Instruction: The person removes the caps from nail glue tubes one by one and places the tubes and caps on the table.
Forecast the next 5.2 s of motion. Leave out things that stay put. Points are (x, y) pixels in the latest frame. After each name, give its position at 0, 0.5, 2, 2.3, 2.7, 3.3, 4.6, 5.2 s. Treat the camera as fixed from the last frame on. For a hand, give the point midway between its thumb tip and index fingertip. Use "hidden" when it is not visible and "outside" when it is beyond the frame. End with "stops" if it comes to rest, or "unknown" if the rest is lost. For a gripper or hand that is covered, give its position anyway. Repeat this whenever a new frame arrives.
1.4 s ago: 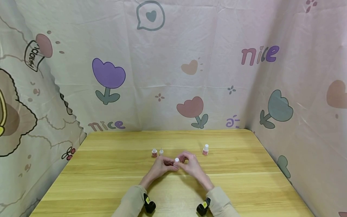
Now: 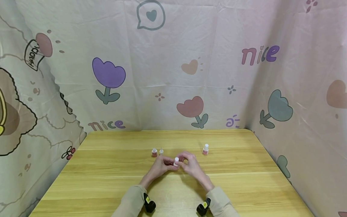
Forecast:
white glue cap with brush: (177, 160) (177, 158) (179, 156) (179, 155) (182, 154) (184, 152) (188, 150) (188, 150)
right hand: (172, 164) (173, 161) (174, 158) (176, 157) (178, 155) (181, 153) (185, 149) (186, 150)

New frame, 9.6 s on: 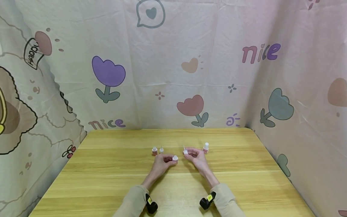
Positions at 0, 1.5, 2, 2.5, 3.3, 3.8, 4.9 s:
small pink nail glue bottle: (175, 159) (175, 152) stops
left hand: (173, 162) (174, 154) (174, 153) (174, 152) (173, 150) (171, 150) (170, 152)

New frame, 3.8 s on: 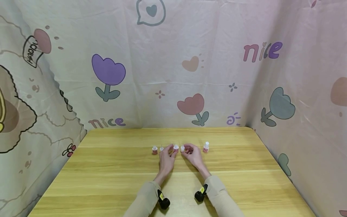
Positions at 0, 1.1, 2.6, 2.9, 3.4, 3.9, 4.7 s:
left hand: (171, 150) (170, 151) (172, 157) (176, 157) (187, 154) (194, 151) (202, 148)
right hand: (179, 151) (184, 154) (202, 155) (208, 155) (211, 153) (213, 152) (214, 153)

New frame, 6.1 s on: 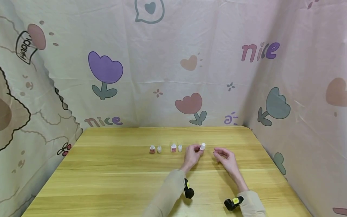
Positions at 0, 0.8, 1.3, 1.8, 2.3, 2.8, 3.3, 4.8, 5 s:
pink nail glue bottle with white cap: (202, 148) (194, 155) (181, 159) (179, 161) stops
left hand: (201, 151) (193, 158) (180, 163) (177, 165) stops
right hand: (212, 153) (205, 155) (198, 156) (188, 157) (184, 158) (180, 159) (177, 158) (175, 162) (174, 162)

